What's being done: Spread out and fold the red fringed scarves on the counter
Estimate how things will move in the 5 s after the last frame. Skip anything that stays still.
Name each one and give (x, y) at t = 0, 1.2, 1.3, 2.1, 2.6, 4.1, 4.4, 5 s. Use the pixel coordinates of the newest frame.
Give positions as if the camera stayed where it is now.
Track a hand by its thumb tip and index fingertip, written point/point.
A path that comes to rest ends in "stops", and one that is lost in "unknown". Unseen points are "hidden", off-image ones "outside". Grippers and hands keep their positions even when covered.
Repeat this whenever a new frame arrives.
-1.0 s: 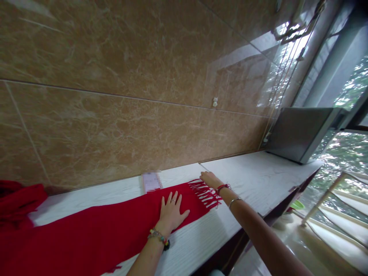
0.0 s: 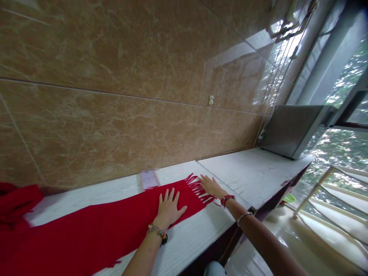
red fringed scarf: (112, 228) (123, 225) (123, 225) (123, 223) (122, 226) stops
left hand: (186, 206)/(179, 193) (195, 198)/(188, 186) (196, 198)/(188, 186) (194, 198)/(186, 186) (194, 198)/(186, 186) (192, 198)/(186, 188) (191, 199)/(185, 189) (189, 197)/(184, 188)
right hand: (200, 185)/(196, 178) (207, 188)/(203, 189) (214, 184)/(211, 185) (206, 182)/(202, 183) unknown

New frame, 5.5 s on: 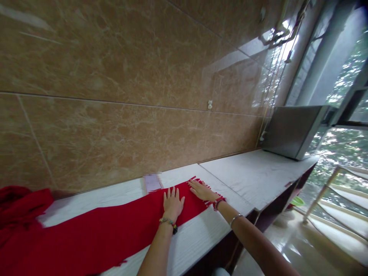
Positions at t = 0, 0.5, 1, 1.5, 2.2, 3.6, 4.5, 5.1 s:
red fringed scarf: (124, 228) (122, 232) (120, 235) (115, 236) (115, 235) (117, 235) (116, 234) (120, 230)
left hand: (183, 196)/(177, 189) (169, 193)/(164, 184) (126, 208)/(125, 203) (139, 221)/(136, 208) (138, 220)/(131, 207) (138, 220)/(131, 207) (138, 220)/(130, 207) (110, 213)/(111, 212)
right hand: (191, 190)/(188, 183) (181, 188)/(177, 182) (179, 189)/(175, 185) (156, 232)/(147, 217) (162, 212)/(158, 197) (172, 199)/(171, 190) (178, 190)/(174, 182) (181, 189)/(178, 186)

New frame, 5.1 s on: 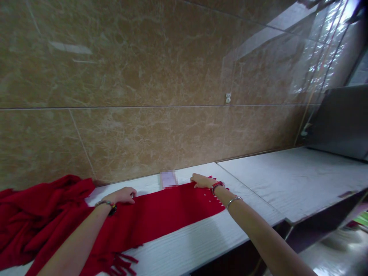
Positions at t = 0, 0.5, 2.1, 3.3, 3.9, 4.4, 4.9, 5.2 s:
red fringed scarf: (141, 218) (138, 221) (144, 226) (144, 226) (144, 225) (144, 224) (148, 225) (150, 222)
left hand: (133, 202)/(134, 201) (122, 203)/(121, 204) (106, 240)/(120, 244) (173, 226)/(179, 213) (173, 227)/(169, 206) (172, 226)/(166, 205) (203, 211)/(202, 197) (201, 211)/(201, 198)
right hand: (196, 187)/(192, 184) (205, 183)/(203, 184) (220, 207)/(216, 208) (224, 209)/(218, 210) (178, 224)/(175, 208) (211, 201)/(207, 192) (224, 192)/(218, 188) (225, 200)/(217, 201)

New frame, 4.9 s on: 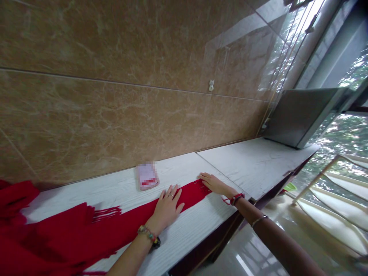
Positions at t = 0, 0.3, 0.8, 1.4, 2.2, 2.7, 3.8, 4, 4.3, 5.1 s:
right hand: (204, 181)/(197, 178) (204, 190)/(197, 191) (220, 183)/(216, 186) (227, 186)/(223, 189) (216, 177)/(211, 179) (214, 177)/(212, 181) (193, 191)/(189, 182) (205, 184)/(201, 177) (203, 195)/(196, 193) (207, 194)/(203, 198)

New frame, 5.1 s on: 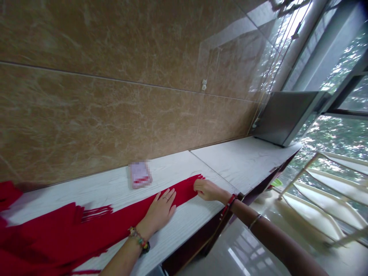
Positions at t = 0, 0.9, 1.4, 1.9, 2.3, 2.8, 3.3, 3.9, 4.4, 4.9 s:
red fringed scarf: (114, 226) (112, 227) (109, 227) (115, 227) (121, 225) (123, 222) (120, 222) (120, 224) (118, 224) (115, 225)
left hand: (175, 206)/(177, 194) (171, 206)/(165, 192) (127, 218)/(128, 205) (134, 203)/(136, 205) (136, 208)/(135, 207) (138, 202)/(142, 201) (143, 201)/(143, 200) (142, 199)/(144, 199) (140, 199)/(144, 193) (141, 201)/(150, 199)
right hand: (199, 192)/(195, 195) (183, 195)/(176, 184) (182, 196)/(176, 184) (173, 189)/(171, 189) (175, 189)/(172, 189) (169, 189)/(168, 190) (167, 189)/(165, 189) (165, 190)/(165, 190) (166, 188)/(164, 188) (156, 191)/(155, 190)

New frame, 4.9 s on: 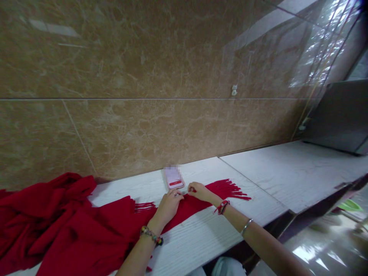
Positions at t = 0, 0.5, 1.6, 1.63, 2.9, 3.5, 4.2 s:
left hand: (179, 201)/(185, 201) (182, 205)/(186, 204) (190, 216)/(190, 202) (189, 215)/(191, 203) (168, 230)/(177, 218) (187, 219)/(193, 208) (158, 210)/(158, 207)
right hand: (189, 193)/(188, 193) (191, 200)/(185, 191) (207, 200)/(202, 189) (207, 200)/(201, 190) (215, 199)/(209, 189) (206, 209)/(200, 196) (213, 191)/(206, 186)

